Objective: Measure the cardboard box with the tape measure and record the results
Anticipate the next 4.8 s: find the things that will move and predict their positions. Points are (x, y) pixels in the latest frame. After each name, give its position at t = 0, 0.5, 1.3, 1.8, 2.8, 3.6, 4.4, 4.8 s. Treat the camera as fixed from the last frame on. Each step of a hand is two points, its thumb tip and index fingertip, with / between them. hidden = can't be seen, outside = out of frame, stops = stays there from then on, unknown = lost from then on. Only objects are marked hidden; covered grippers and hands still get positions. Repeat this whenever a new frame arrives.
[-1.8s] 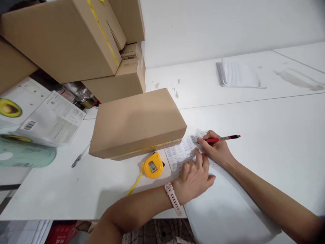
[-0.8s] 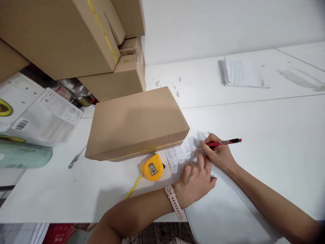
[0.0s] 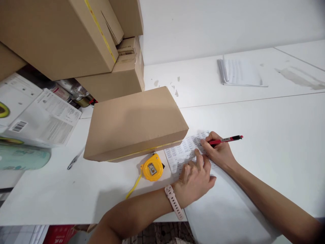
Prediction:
yellow tape measure: (152, 168) (152, 168) (152, 168) (152, 168) (169, 208) (49, 137) (49, 132) (131, 234)
red and black pen: (222, 140) (222, 140) (223, 140) (218, 142) (197, 145) stops
left hand: (213, 174)/(204, 155) (213, 175)/(204, 155) (214, 175)/(204, 155) (212, 177)/(205, 158) (173, 236)/(163, 185) (21, 133)/(49, 129) (21, 135)/(43, 124) outside/(141, 201)
right hand: (200, 140)/(209, 146) (200, 141)/(209, 146) (201, 141)/(210, 146) (215, 137)/(206, 132) (196, 191)/(181, 186) (168, 98)/(174, 99) (164, 97)/(172, 107) (125, 93)/(135, 102)

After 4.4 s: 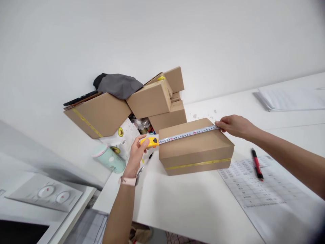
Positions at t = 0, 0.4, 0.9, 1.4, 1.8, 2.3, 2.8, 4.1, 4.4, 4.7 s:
cardboard box with yellow tape: (196, 146) (196, 146) (196, 146) (196, 146) (199, 148) (196, 143) (195, 144) (181, 148) stops
yellow tape measure: (150, 141) (219, 204) (214, 177) (165, 189) (156, 164) (215, 198) (230, 209) hidden outside (193, 152)
left hand: (148, 139)/(147, 137) (226, 211)/(219, 187) (214, 170)/(218, 167) (174, 191)/(160, 171) (160, 166)/(155, 153) (232, 218)/(208, 176) (251, 235)/(222, 187) unknown
right hand: (215, 122)/(222, 129) (189, 121)/(194, 126) (184, 123)/(190, 125) (224, 115)/(217, 121) (217, 120)/(217, 124) (207, 115)/(199, 111) (207, 119)/(192, 119) (317, 160)/(291, 155) (281, 185)/(278, 190) (255, 159)/(257, 158)

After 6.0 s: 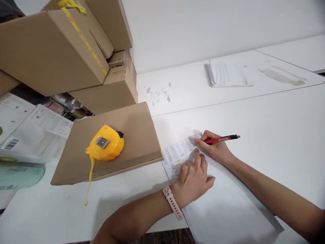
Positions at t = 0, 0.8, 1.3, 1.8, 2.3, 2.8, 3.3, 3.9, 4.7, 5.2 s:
yellow tape measure: (106, 144) (106, 144) (106, 144) (106, 144) (106, 144) (106, 144) (106, 144) (108, 144) (63, 224) (22, 161)
red and black pen: (218, 140) (218, 140) (218, 140) (219, 139) (220, 139) (221, 139) (215, 141) (201, 140) hidden hidden
left hand: (214, 177)/(201, 155) (212, 174)/(201, 154) (212, 174)/(201, 154) (211, 174)/(201, 154) (211, 175)/(201, 155) (212, 175)/(201, 155) (211, 175)/(202, 156) (117, 152)/(89, 134) unknown
right hand: (194, 140)/(204, 144) (197, 142)/(206, 146) (196, 141)/(207, 146) (197, 142)/(208, 146) (197, 141)/(208, 145) (198, 141)/(209, 145) (207, 134)/(202, 132) (218, 129)/(213, 124) unknown

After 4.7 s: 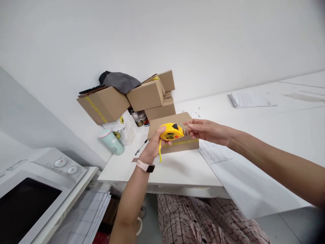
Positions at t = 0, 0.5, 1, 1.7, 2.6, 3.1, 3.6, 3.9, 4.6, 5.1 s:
cardboard box with yellow tape: (175, 134) (175, 134) (175, 134) (175, 134) (175, 134) (177, 128) (174, 120) (175, 121) (174, 124) (169, 131)
yellow tape measure: (172, 132) (136, 130) (143, 129) (177, 158) (172, 154) (149, 146) (157, 133) (186, 151) (193, 157) (200, 176)
left hand: (166, 126)/(171, 126) (134, 123)/(137, 123) (140, 122)/(145, 125) (170, 154)/(173, 145) (168, 147)/(168, 141) (151, 141)/(148, 137) (162, 129)/(156, 125) (188, 147)/(186, 141) (199, 156)/(191, 148) (198, 163)/(198, 163)
right hand: (186, 124)/(185, 126) (192, 114)/(196, 113) (189, 117)/(190, 121) (179, 105)/(182, 110) (180, 101)/(180, 107) (190, 115)/(189, 118) (179, 101)/(180, 107) (177, 100)/(181, 107) (175, 102)/(180, 107) (191, 120)/(188, 124)

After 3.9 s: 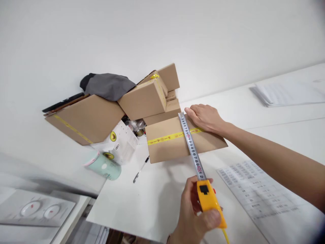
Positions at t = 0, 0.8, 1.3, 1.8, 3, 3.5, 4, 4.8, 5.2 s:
cardboard box with yellow tape: (184, 138) (183, 141) (176, 157) (178, 155) stops
yellow tape measure: (210, 202) (224, 211) outside outside (252, 194) (245, 192) stops
red and black pen: hidden hidden (294, 161) (294, 161) (283, 164) (324, 149) (318, 156) (312, 158) (311, 157)
left hand: (222, 218)/(209, 182) (246, 236)/(216, 191) outside/(235, 226) outside/(251, 231) (249, 204)/(269, 197) outside/(309, 190) outside/(293, 176) outside/(294, 174) outside/(294, 174)
right hand: (186, 108)/(192, 118) (183, 112)/(191, 118) (216, 148)/(209, 150) outside (302, 161)/(288, 166) (300, 144)/(292, 144) (279, 154)/(289, 161) (275, 157)/(288, 165) (275, 157)/(289, 165)

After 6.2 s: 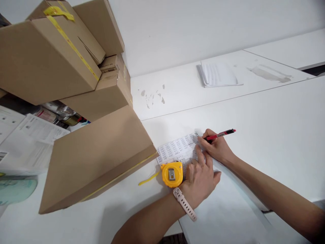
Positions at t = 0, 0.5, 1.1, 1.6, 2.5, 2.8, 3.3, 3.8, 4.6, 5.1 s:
cardboard box with yellow tape: (97, 159) (97, 159) (97, 159) (97, 159) (97, 159) (97, 159) (97, 159) (97, 159) (108, 162) hidden
yellow tape measure: (172, 174) (172, 174) (172, 174) (172, 174) (175, 172) (188, 215) outside outside (15, 190) (49, 168)
red and black pen: (218, 135) (218, 135) (218, 134) (226, 134) (206, 137) (206, 137) (206, 137) (206, 137) (206, 137) hidden
left hand: (219, 172)/(204, 150) (219, 172)/(204, 150) (218, 172)/(204, 151) (219, 173)/(204, 152) (180, 184)/(177, 165) (198, 242)/(181, 197) outside/(130, 233) outside outside/(19, 171) (14, 166)/(46, 150)
right hand: (197, 137)/(205, 143) (198, 137)/(205, 143) (199, 137)/(206, 142) (205, 131)/(208, 134) (221, 126)/(216, 121) (204, 192)/(189, 184) outside (152, 100)/(162, 110) (124, 123)/(128, 131) unknown

